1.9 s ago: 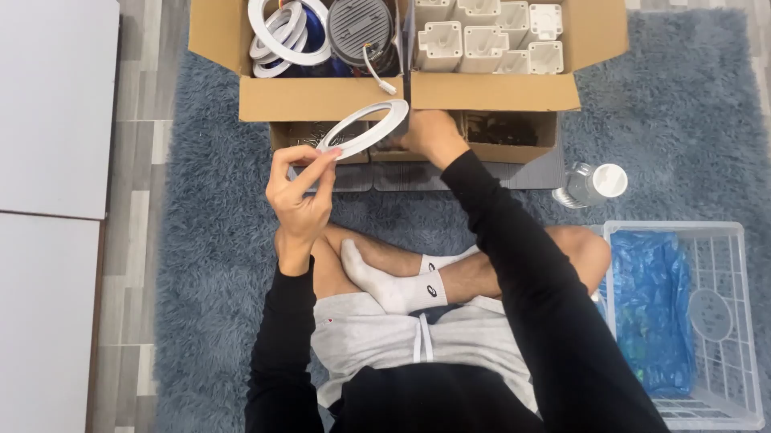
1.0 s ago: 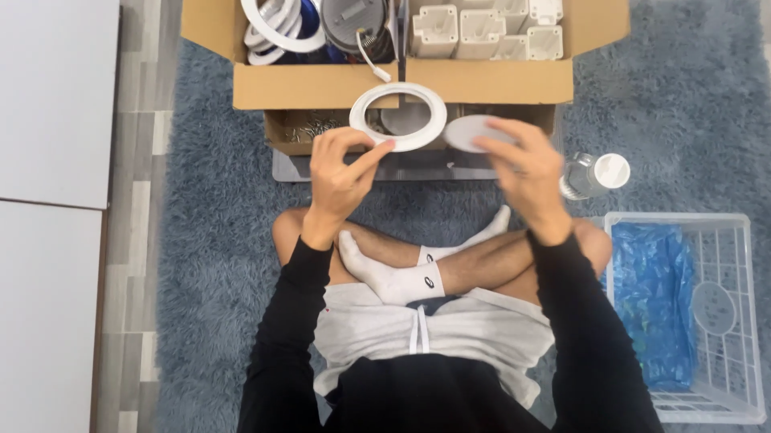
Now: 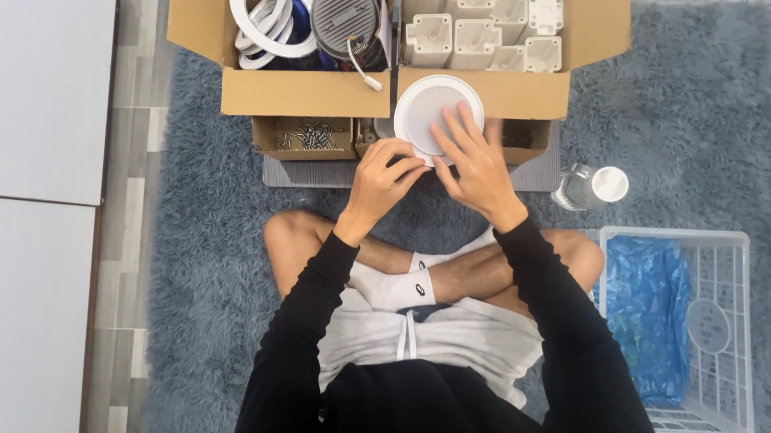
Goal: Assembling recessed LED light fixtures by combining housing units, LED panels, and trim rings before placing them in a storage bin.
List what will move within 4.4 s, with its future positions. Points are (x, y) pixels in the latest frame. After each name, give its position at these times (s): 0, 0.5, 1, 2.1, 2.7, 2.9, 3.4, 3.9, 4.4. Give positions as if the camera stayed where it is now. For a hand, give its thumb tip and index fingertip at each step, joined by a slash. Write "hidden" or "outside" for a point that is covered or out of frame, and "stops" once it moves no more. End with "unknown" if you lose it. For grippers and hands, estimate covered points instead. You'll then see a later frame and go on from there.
grey ribbed LED housing with wire: (345, 23) (345, 23) (344, 30) (408, 138) (445, 118) (434, 113) (430, 112) (432, 116) (433, 122)
left hand: (426, 161)/(422, 164) (420, 164)/(416, 157) (370, 57)/outside (457, 173)/(387, 109) (433, 131)/(424, 80) (430, 125)/(420, 78) (427, 129)/(415, 88) (428, 126)/(414, 92) (428, 137)/(433, 98)
right hand: (434, 156)/(431, 125) (433, 155)/(435, 127) (428, 156)/(431, 130) (413, 191)/(465, 147) (464, 144)/(494, 101) (458, 132)/(473, 95) (451, 128)/(459, 98) (449, 131)/(458, 103) (447, 136)/(456, 106)

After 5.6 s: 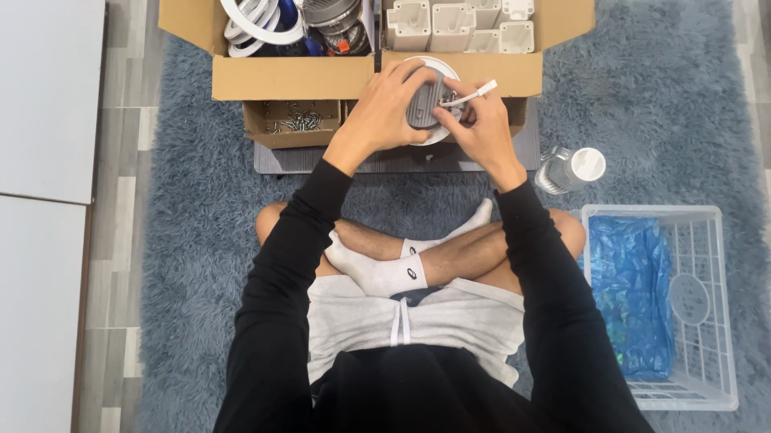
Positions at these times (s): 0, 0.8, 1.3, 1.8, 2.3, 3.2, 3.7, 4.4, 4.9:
white trim ring: (426, 101) (451, 246) (453, 276) (460, 263) (552, 282) (650, 256) (651, 246) (619, 213) (619, 213)
frosted diffuser disc: hidden hidden hidden hidden (551, 283) (650, 255) (649, 244) (619, 213) (619, 213)
grey ribbed LED housing with wire: (425, 101) (436, 248) (435, 275) (444, 259) hidden hidden hidden hidden hidden
white trim ring: (263, 11) (263, 11) (263, 11) (263, 11) (263, 11) (263, 11) (263, 11) (263, 11) outside
left hand: (427, 134)/(432, 82) (443, 290)/(438, 219) (449, 294)/(438, 237) (466, 281)/(452, 225) (492, 260)/(506, 242) (354, 167)/(353, 164) (336, 147)/(341, 143) (357, 168)/(358, 173) (379, 221)/(378, 210)
right hand: (437, 114)/(445, 82) (438, 299)/(457, 198) (453, 291)/(452, 214) (479, 260)/(449, 224) (588, 289)/(580, 287) (654, 275)/(659, 275) (621, 227)/(665, 220) (490, 121)/(505, 100) (196, 53)/(199, 13)

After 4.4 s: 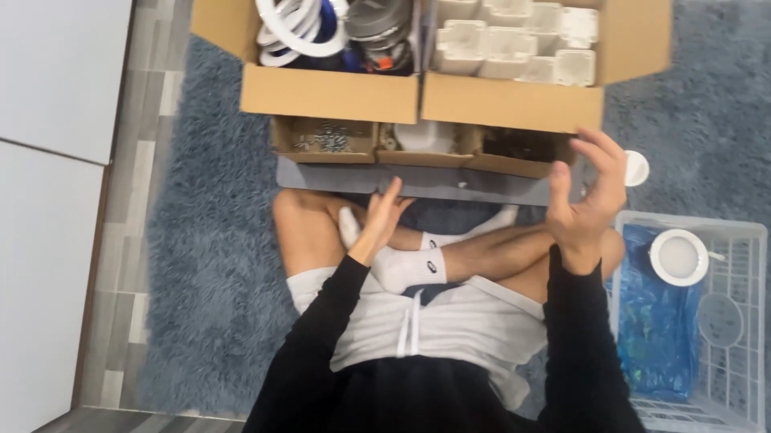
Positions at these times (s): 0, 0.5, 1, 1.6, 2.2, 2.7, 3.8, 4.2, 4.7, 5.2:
white trim ring: (301, 17) (274, 16) outside (470, 42) (455, 27) stops
frosted diffuser disc: (423, 136) (423, 136) (423, 136) (423, 136) (423, 136) (393, 130) (474, 20) (454, 25) stops
grey ribbed LED housing with wire: (377, 19) (377, 19) (377, 19) (377, 19) (377, 19) (377, 19) (377, 19) (377, 19) (377, 19) (349, 9)
small cardboard box of discs: (424, 144) (424, 144) (424, 144) (424, 144) (407, 143) (405, 143) (406, 131) stops
left hand: (396, 179)/(394, 183) (415, 233)/(413, 221) (412, 235)/(410, 224) (411, 240)/(408, 228) (399, 170)/(404, 152) (395, 179)/(403, 179) (395, 191)/(400, 186) (396, 192)/(400, 186) (356, 76)/(350, 55) (364, 10)/(326, 5)
right hand: (555, 159)/(573, 139) (257, 70)/(263, 31) (279, 8)/outside (516, 47)/(513, 20) (467, 106)/(455, 95) (390, 147)/(406, 133) outside (482, 14)/outside (488, 20)/(493, 2) (488, 47)/(493, 32)

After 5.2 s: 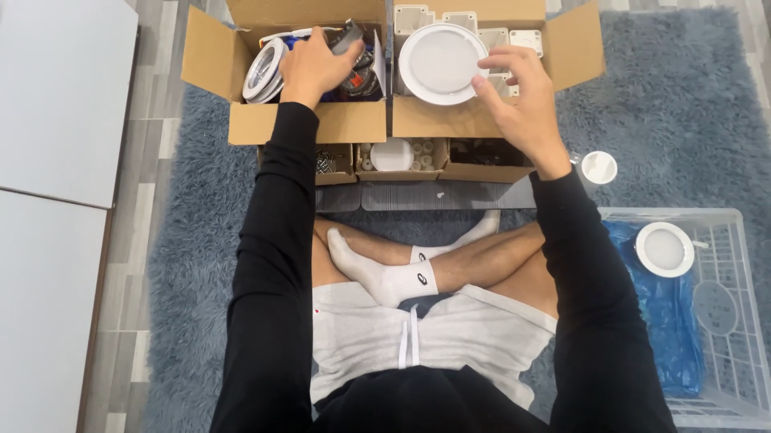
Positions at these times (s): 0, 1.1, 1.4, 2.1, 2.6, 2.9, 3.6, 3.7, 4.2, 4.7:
white trim ring: (443, 64) (443, 64) (443, 64) (443, 64) (450, 74) (448, 72) (478, 58) (495, 76) (473, 211) (453, 230)
grey ribbed LED housing with wire: (343, 43) (484, 36) (466, 46) (449, 55) (449, 60) (449, 62) (470, 56) (471, 74) (459, 213) (441, 230)
left hand: (357, 45)/(321, 40) (474, 35)/(452, 31) (450, 36)/(432, 20) (438, 55)/(427, 31) (435, 57)/(424, 36) (462, 103)/(444, 34) (464, 91)/(454, 24) (473, 119)/(458, 41) (461, 262)/(448, 171) (452, 273)/(432, 198)
right hand: (477, 83)/(481, 68) (509, 19)/(501, 8) (484, 28)/(494, 44) (469, 48)/(474, 35) (468, 54)/(472, 37) (461, 54)/(469, 38) (499, 55)/(510, 22) (496, 99)/(531, 31) (454, 273)/(482, 156) (442, 293)/(456, 182)

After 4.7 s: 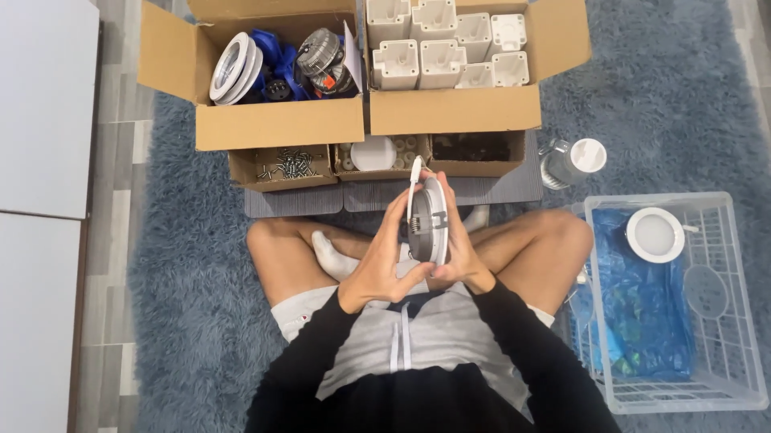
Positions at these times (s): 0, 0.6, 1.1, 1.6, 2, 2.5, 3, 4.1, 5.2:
white trim ring: (437, 223) (432, 254) (427, 248) (418, 250) (426, 265) (626, 249) (637, 239) (601, 236) (601, 236)
frosted diffuser disc: hidden hidden hidden hidden (429, 266) (626, 250) (637, 239) (601, 236) (601, 236)
grey ribbed LED housing with wire: (420, 225) (416, 258) (412, 251) (406, 255) (410, 255) hidden hidden hidden hidden
smaller white trim ring: (230, 66) (230, 66) (230, 66) (230, 66) (230, 66) (230, 66) (230, 66) (230, 66) (265, 91)
left hand: (440, 266)/(416, 191) (440, 284)/(416, 217) (439, 271)/(410, 210) (428, 272)/(405, 216) (408, 277)/(424, 218) (453, 277)/(453, 241) (371, 248)/(362, 232) (271, 98)/(264, 86) (254, 115)/(238, 90)
right hand: (431, 286)/(440, 173) (447, 285)/(420, 256) (430, 271)/(422, 200) (428, 266)/(413, 209) (458, 247)/(444, 220) (624, 260)/(649, 237) (637, 260)/(652, 250) (545, 211)/(562, 205) (498, 196)/(497, 189)

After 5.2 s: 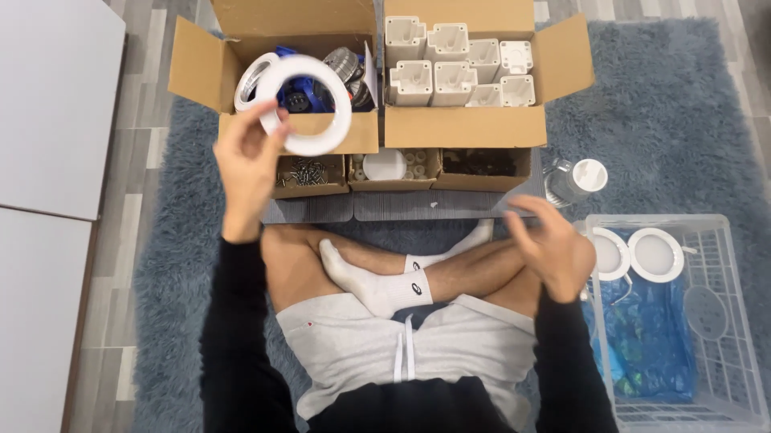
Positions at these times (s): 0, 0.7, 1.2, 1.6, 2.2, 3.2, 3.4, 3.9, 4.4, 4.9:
smaller white trim ring: (304, 105) (347, 240) (355, 237) (356, 238) (357, 238) (414, 153) (412, 154) (420, 157) (420, 158) (413, 155)
smaller frosted diffuser disc: (384, 165) (384, 165) (384, 165) (385, 165) (386, 165) (415, 150) (412, 152) (422, 157) stops
left hand: (290, 126)/(278, 102) (327, 257)/(321, 240) (337, 254)/(331, 238) (336, 255)/(331, 240) (338, 256)/(332, 240) (419, 192)/(389, 149) (414, 191)/(389, 152) (422, 194)/(398, 161) stops
right hand: (509, 214)/(509, 207) (353, 176)/(372, 182) (350, 189)/(370, 181) (359, 186)/(377, 171) (395, 165)/(390, 168) (434, 143)/(435, 125) (429, 147)/(430, 127) (420, 155)/(427, 130) (420, 159)/(428, 142) (421, 168)/(430, 155)

